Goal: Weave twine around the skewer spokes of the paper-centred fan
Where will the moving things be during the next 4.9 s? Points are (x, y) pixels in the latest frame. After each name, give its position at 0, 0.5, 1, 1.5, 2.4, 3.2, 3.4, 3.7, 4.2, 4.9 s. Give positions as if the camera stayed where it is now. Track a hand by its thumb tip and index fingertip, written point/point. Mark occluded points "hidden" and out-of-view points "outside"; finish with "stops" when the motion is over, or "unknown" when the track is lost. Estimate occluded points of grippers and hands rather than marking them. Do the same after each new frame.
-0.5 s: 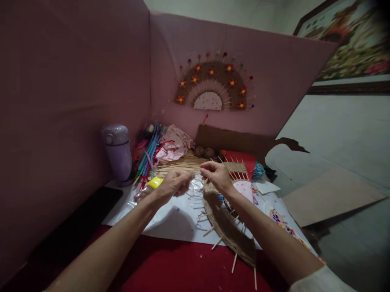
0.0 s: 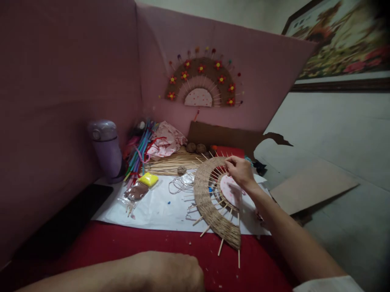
twine-woven skewer fan with pink paper centre: (217, 196) (218, 195) (239, 179) (210, 156) (189, 193) (189, 192) (188, 192) (188, 191) (186, 190) (186, 196)
left hand: outside (203, 224)/(195, 241) (182, 195)/(175, 205) (201, 178)/(205, 173) (167, 169)/(174, 170) (169, 172)/(174, 171) (167, 171)/(173, 171) (168, 172)/(172, 170) (166, 170)/(170, 169) (169, 172)/(173, 172)
right hand: (226, 162)/(223, 164) (233, 179)/(238, 184) (258, 172)/(256, 170) (216, 178)/(222, 171) (225, 171)/(211, 172) (220, 173)/(216, 180) (218, 175)/(216, 179) (218, 175)/(215, 174) (219, 175)/(219, 179) (253, 165)/(251, 171)

